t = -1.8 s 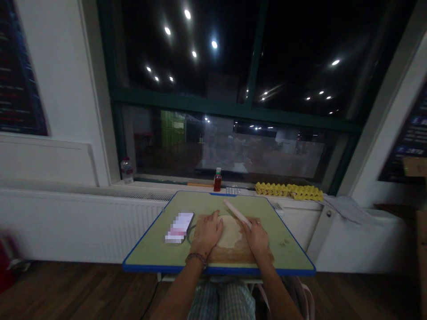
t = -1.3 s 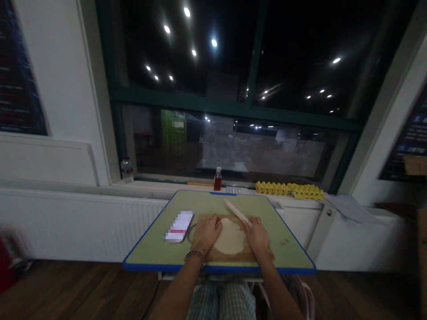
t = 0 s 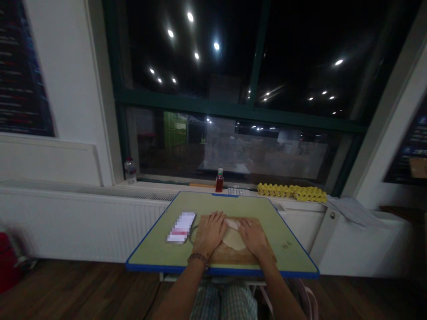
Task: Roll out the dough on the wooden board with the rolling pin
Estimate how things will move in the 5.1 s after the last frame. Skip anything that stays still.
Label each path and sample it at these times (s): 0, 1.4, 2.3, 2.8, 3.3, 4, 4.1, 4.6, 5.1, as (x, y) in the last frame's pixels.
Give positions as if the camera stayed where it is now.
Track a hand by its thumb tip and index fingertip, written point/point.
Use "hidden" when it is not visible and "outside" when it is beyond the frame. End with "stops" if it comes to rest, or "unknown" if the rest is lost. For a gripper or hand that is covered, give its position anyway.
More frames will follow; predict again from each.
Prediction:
wooden rolling pin: (232, 224) (231, 236) (231, 236) stops
left hand: (224, 222)/(227, 217) (222, 227)/(222, 223) (222, 229)/(223, 220) (224, 219)/(219, 209) unknown
right hand: (241, 227)/(239, 222) (240, 246)/(240, 231) (239, 227)/(239, 221) (237, 224)/(237, 218) (238, 226)/(239, 221) unknown

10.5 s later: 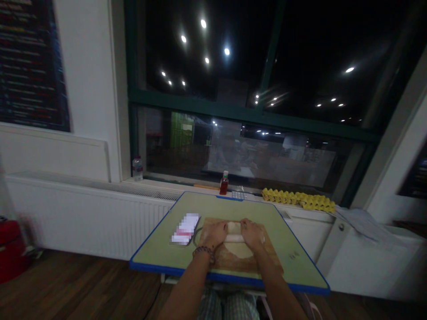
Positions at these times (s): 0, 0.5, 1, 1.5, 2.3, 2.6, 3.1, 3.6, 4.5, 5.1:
wooden rolling pin: (234, 238) (234, 239) (235, 243) (232, 235) (229, 230) (230, 231) (234, 231) stops
right hand: (244, 223)/(242, 224) (245, 225)/(245, 225) (247, 230)/(245, 227) (245, 221)/(243, 217) (237, 201)/(234, 203) (232, 209)/(231, 213) (240, 220)/(238, 220) (240, 222)/(239, 223) (241, 218)/(239, 218) (242, 224)/(240, 223)

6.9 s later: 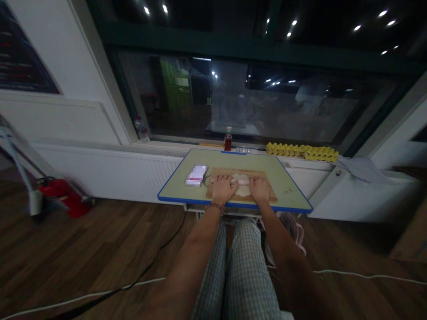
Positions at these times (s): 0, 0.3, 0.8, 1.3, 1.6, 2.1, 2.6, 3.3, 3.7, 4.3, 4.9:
left hand: (237, 182)/(232, 182) (236, 181)/(233, 182) (235, 181)/(232, 178) (234, 179)/(232, 178) (233, 177)/(232, 178) (234, 180)/(230, 180) (225, 179)/(222, 179) (225, 182)/(220, 181) (224, 186)/(221, 182) (231, 176)/(230, 171) (231, 177)/(229, 171)
right hand: (253, 179)/(254, 182) (253, 178)/(253, 182) (250, 177)/(250, 178) (248, 176)/(248, 179) (249, 175)/(249, 180) (247, 177)/(254, 172) (247, 180)/(254, 175) (249, 182)/(254, 178) (250, 186)/(257, 182) (248, 180)/(254, 175) (244, 184)/(247, 175)

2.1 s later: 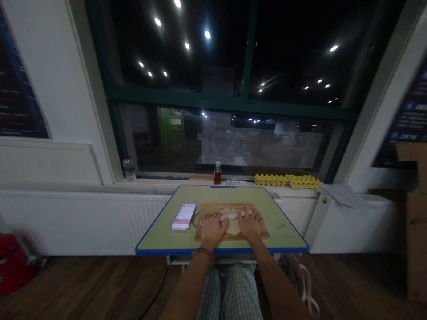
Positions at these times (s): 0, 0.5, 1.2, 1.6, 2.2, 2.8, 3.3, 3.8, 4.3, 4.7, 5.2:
wooden rolling pin: (230, 217) (228, 217) (228, 221) (229, 224) (230, 223) (229, 229) (227, 235) (228, 230) (229, 226) (229, 226) (228, 222)
left hand: (226, 218)/(222, 219) (216, 219)/(214, 218) (217, 222)/(211, 221) (215, 227)/(212, 223) (223, 214)/(221, 208) (222, 216)/(220, 208) (218, 223)/(221, 214) (221, 217)/(221, 209) (223, 216)/(221, 209) (225, 216)/(223, 212) (223, 209)/(221, 205)
right hand: (240, 214)/(246, 207) (240, 217)/(246, 211) (242, 220)/(247, 213) (243, 224)/(250, 218) (241, 218)/(246, 211) (237, 222)/(239, 212) (233, 232)/(236, 218) (235, 224)/(236, 216) (233, 217)/(235, 211) (230, 215)/(231, 211) (230, 207)/(229, 204)

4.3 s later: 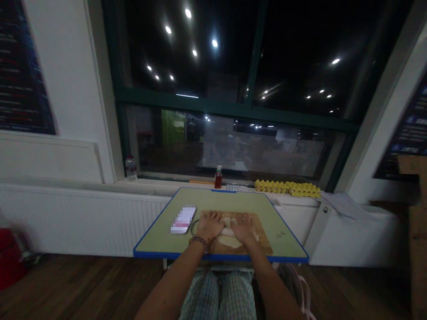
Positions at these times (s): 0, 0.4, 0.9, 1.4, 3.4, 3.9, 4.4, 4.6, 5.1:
right hand: (232, 223)/(235, 216) (230, 220)/(231, 216) (231, 212)/(230, 209) (238, 213)/(236, 210) unknown

